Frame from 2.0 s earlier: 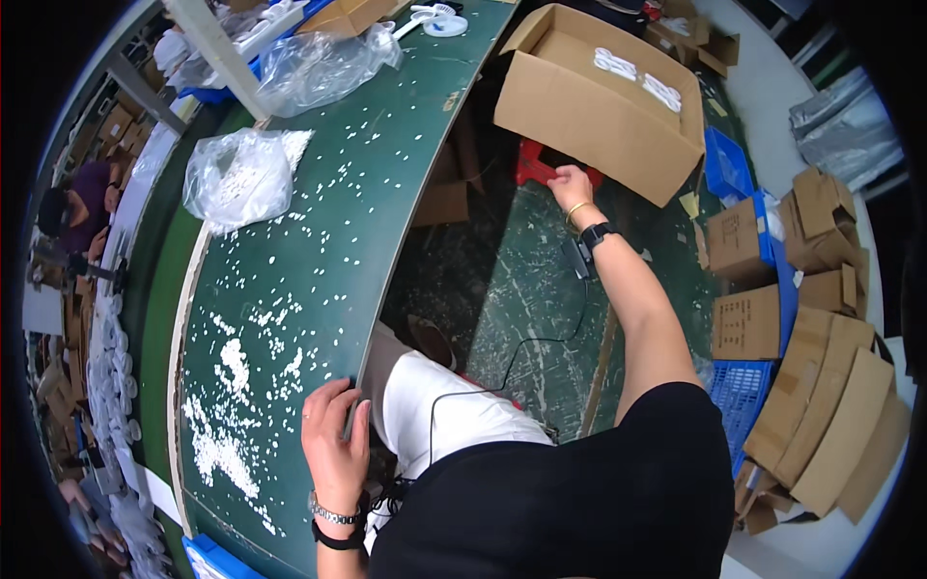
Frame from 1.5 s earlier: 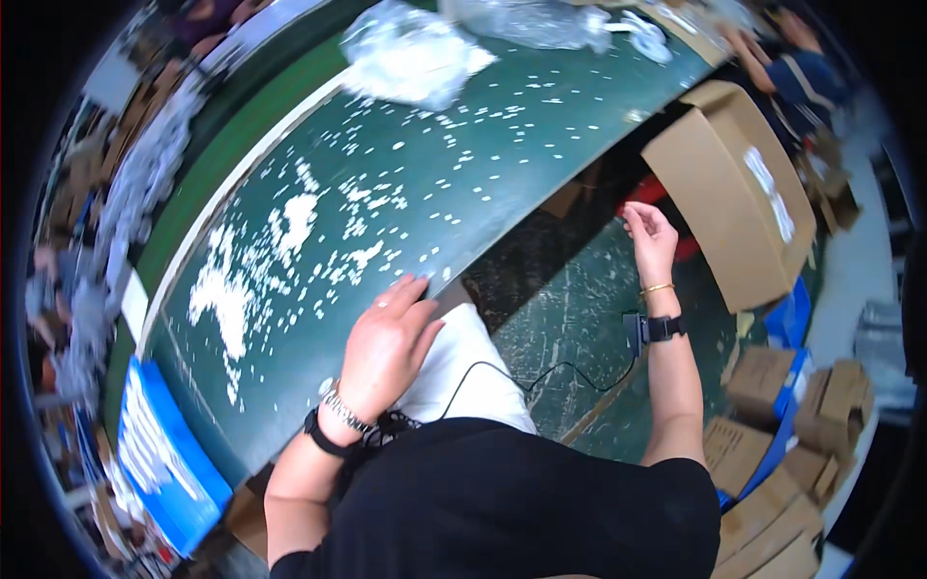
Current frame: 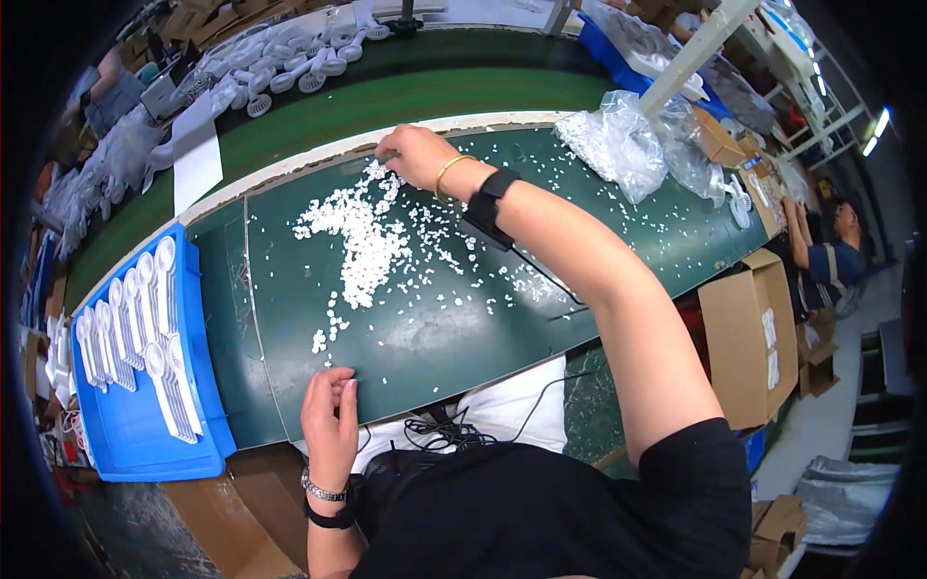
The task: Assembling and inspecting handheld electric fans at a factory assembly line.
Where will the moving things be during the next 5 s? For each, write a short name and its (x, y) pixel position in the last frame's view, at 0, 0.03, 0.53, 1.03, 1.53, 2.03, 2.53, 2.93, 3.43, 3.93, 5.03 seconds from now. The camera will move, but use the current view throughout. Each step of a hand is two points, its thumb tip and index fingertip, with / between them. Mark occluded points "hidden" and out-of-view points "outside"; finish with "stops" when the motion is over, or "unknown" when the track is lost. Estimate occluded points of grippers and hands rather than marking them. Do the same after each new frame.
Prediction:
left hand: (354, 383)/(350, 375) (352, 382)/(348, 375) (351, 379)/(351, 372) (352, 375)/(350, 369) (350, 374)/(348, 366) (342, 369)/(342, 363) (334, 362)/(334, 357) (330, 361)/(331, 357) (371, 370)/(366, 360) (423, 384)/(425, 384) (466, 393)/(471, 390)
right hand: (393, 162)/(385, 155) (387, 160)/(379, 153) (371, 178)/(364, 174) (377, 194)/(374, 192) (380, 195)/(380, 191) (367, 275)/(368, 272) (355, 269)/(354, 267) (355, 269)/(356, 265) (389, 358)/(390, 354) (436, 378)/(431, 379) (477, 385)/(467, 388)

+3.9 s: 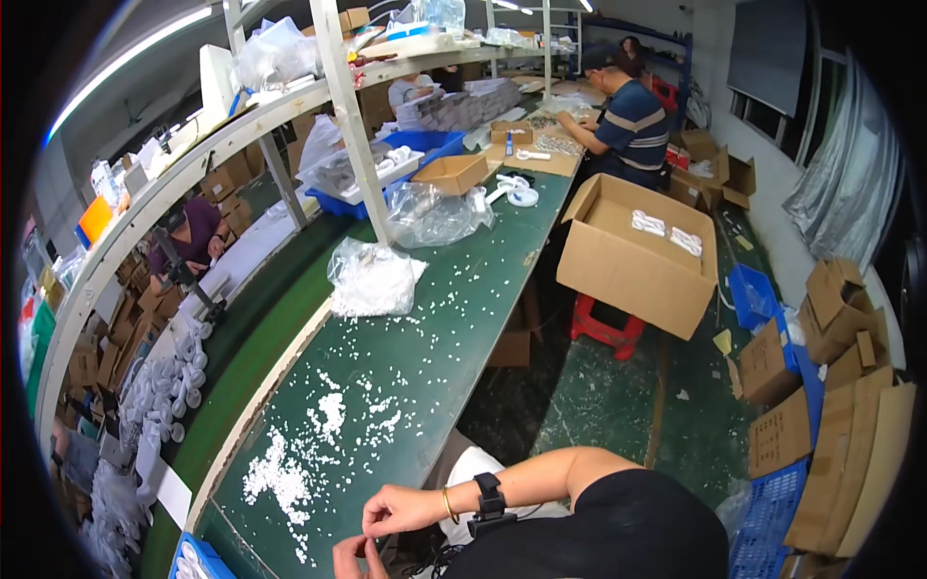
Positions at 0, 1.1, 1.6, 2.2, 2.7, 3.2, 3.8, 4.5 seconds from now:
left hand: (368, 542)/(366, 542) (402, 530)/(397, 527) (399, 530)/(395, 526) (403, 532)/(396, 528) (405, 533)/(397, 529) (407, 534)/(399, 530) (409, 535)/(402, 532) (392, 535)/(386, 533)
right hand: (372, 534)/(374, 536) (402, 520)/(404, 526) unknown

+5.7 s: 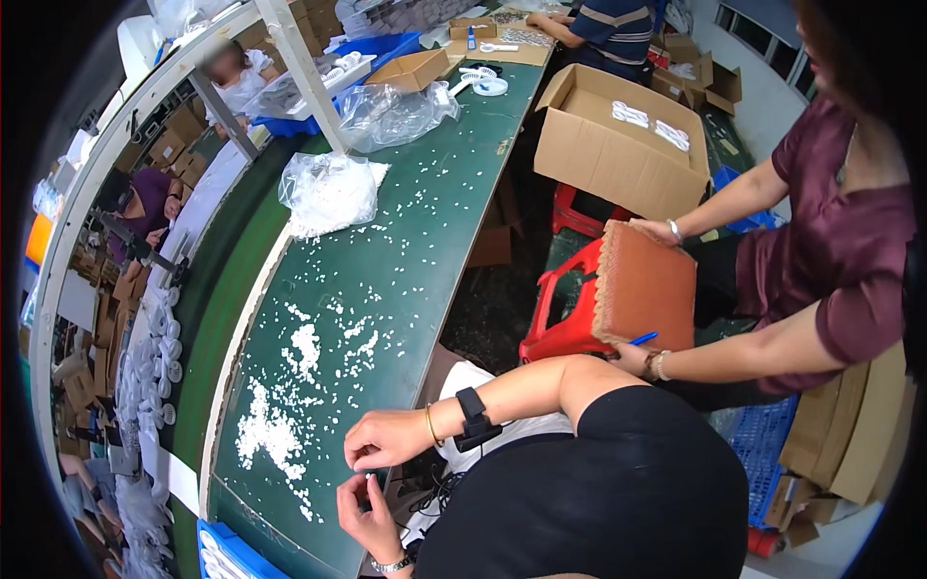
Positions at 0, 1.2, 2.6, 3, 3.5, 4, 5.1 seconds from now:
small white plastic cap: (369, 476) (369, 476) (369, 473) (343, 474) (331, 461) hidden hidden
small clear plastic bag: hidden hidden (616, 117) (616, 117) (388, 261) (379, 265) (347, 265)
bunch of white handheld fan housings: hidden hidden (616, 117) (616, 117) (388, 258) (380, 263) (354, 266)
left hand: (370, 479)/(365, 480) (369, 480)/(365, 480) (367, 476)/(364, 475) (343, 479)/(339, 477) (329, 465)/(323, 463) (323, 435)/(312, 430) (317, 272)/(313, 276)
right hand: (364, 469)/(361, 465) (473, 168)/(508, 150) (536, 184)/(561, 176) (508, 195)/(515, 179) (409, 256)/(400, 212) (407, 270)/(391, 242) (387, 276)/(368, 225)

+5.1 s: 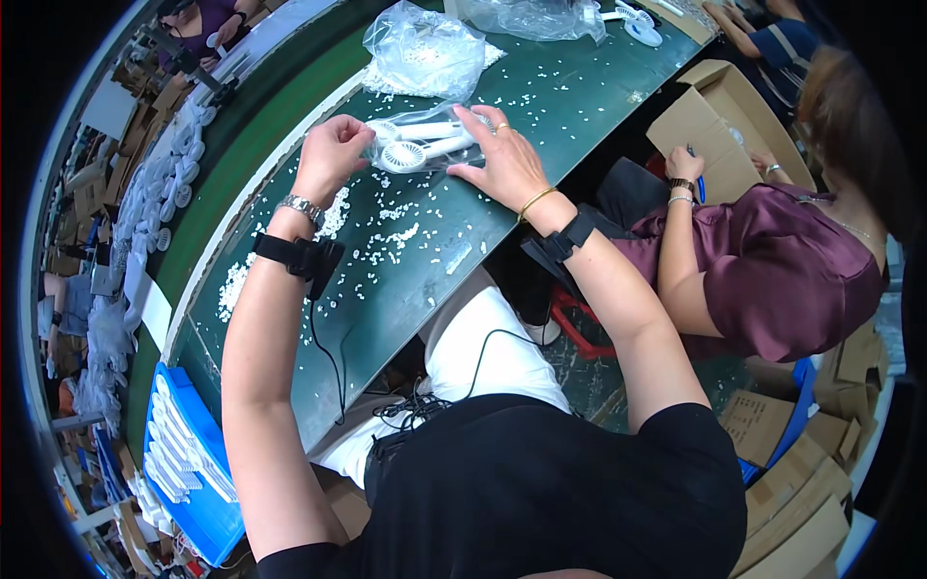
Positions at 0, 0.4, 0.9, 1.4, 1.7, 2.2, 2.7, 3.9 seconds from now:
small clear plastic bag: (414, 140) (366, 148) (371, 174) (343, 248) (328, 313) (272, 468) (326, 560) hidden
bunch of white handheld fan housings: (422, 143) (437, 133) stops
left hand: (376, 133)/(369, 136) (326, 136)/(320, 140) (293, 196)/(290, 177) (290, 253)/(283, 237) (317, 303)/(327, 290) (292, 478)/(287, 474) (329, 567)/(330, 569) (337, 458)/(335, 456)
right hand: (453, 167)/(456, 105) (443, 168)/(446, 130) (465, 162)/(471, 128) (573, 136)/(583, 129) (527, 151)/(535, 137) (470, 152)/(473, 131) (475, 136)/(481, 117) (469, 198)/(477, 182)

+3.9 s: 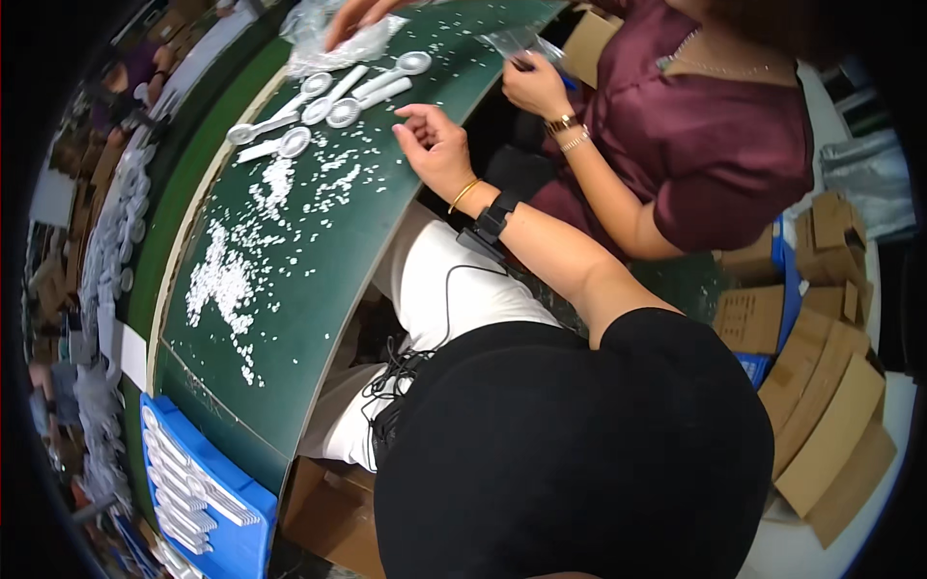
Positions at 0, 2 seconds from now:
left hand: (348, 466)/(346, 465) (293, 411)/(301, 403)
right hand: (398, 132)/(401, 116) (571, 253)/(575, 250)

